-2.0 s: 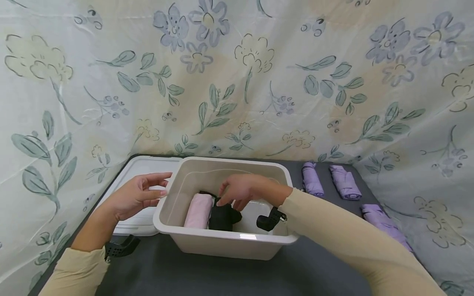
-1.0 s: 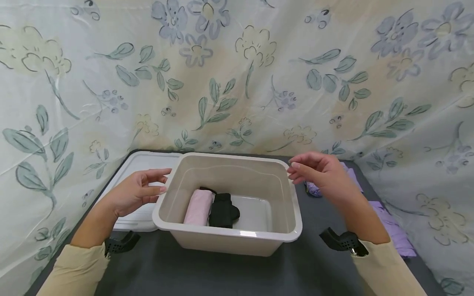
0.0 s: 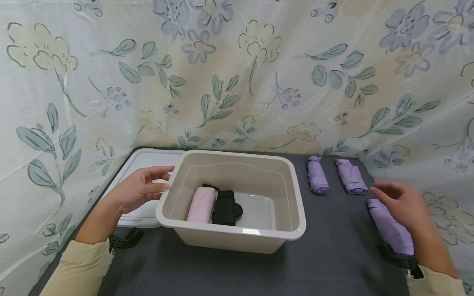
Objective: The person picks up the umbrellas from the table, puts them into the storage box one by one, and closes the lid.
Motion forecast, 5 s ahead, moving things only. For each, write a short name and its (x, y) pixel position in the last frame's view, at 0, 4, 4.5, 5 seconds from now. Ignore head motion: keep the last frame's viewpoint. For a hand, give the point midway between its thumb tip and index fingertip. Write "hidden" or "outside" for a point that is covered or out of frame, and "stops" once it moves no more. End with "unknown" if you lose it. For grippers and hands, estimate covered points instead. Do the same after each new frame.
right hand: (374, 189) (385, 216) (382, 218) (378, 218)

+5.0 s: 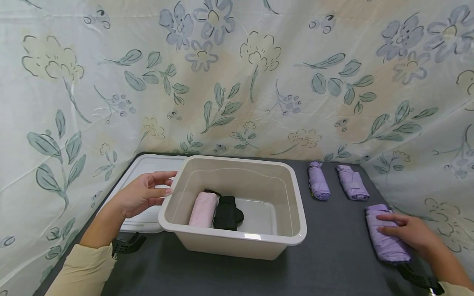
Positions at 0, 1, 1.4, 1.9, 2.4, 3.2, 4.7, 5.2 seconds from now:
large purple folded umbrella: (387, 234) (371, 228) (361, 221) (346, 211) (338, 205) (321, 185) (257, 191) (247, 194)
right hand: (379, 223) (367, 216) (359, 209) (344, 201) (337, 196) (324, 171) (252, 178) (241, 183)

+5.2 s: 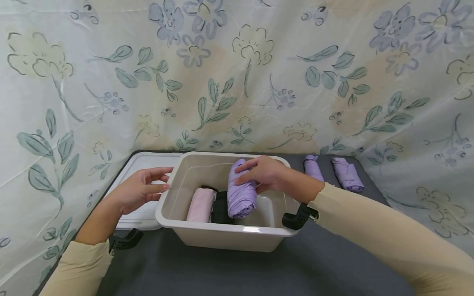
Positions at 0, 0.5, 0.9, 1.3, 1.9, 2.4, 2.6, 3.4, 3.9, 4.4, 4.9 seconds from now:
large purple folded umbrella: (241, 189) (237, 196) (234, 200) (231, 201) (231, 204) (236, 206) (239, 207) (242, 210) stops
right hand: (236, 179) (231, 186) (229, 193) (226, 194) (227, 200) (231, 202) (232, 200) (239, 191) (253, 178) (280, 157) (315, 149)

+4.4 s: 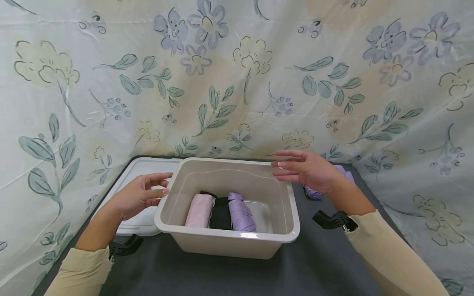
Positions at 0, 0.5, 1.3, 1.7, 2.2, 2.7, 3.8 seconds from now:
right hand: (279, 160) (312, 153) (351, 166) (355, 174) (352, 178) (351, 179) (344, 179)

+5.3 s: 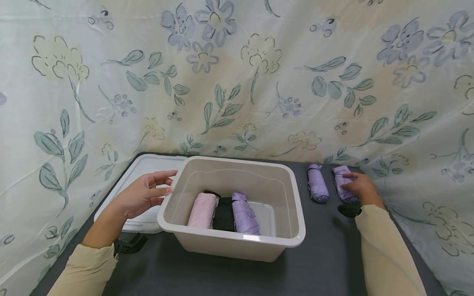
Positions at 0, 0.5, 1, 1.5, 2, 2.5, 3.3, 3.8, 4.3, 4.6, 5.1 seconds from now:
loosely rolled purple umbrella: (346, 184) (346, 185) (346, 185) (344, 185) (344, 187) (345, 184) (343, 181) (339, 177) (333, 175) (331, 175) (320, 177)
right hand: (348, 182) (349, 182) (349, 182) (348, 183) (347, 182) (347, 177) (343, 173) (339, 169) (335, 166) (333, 165) (323, 166)

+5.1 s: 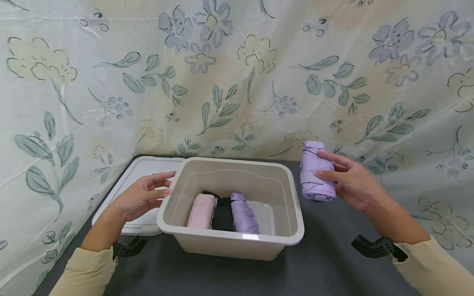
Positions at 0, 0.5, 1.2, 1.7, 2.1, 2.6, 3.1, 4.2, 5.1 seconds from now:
loosely rolled purple umbrella: (316, 172) (300, 175) (277, 180) (264, 186) (258, 187) (256, 199) (251, 203) (251, 208) (261, 217)
right hand: (319, 161) (299, 165) (274, 169) (260, 176) (254, 177) (251, 189) (246, 194) (246, 203) (250, 200)

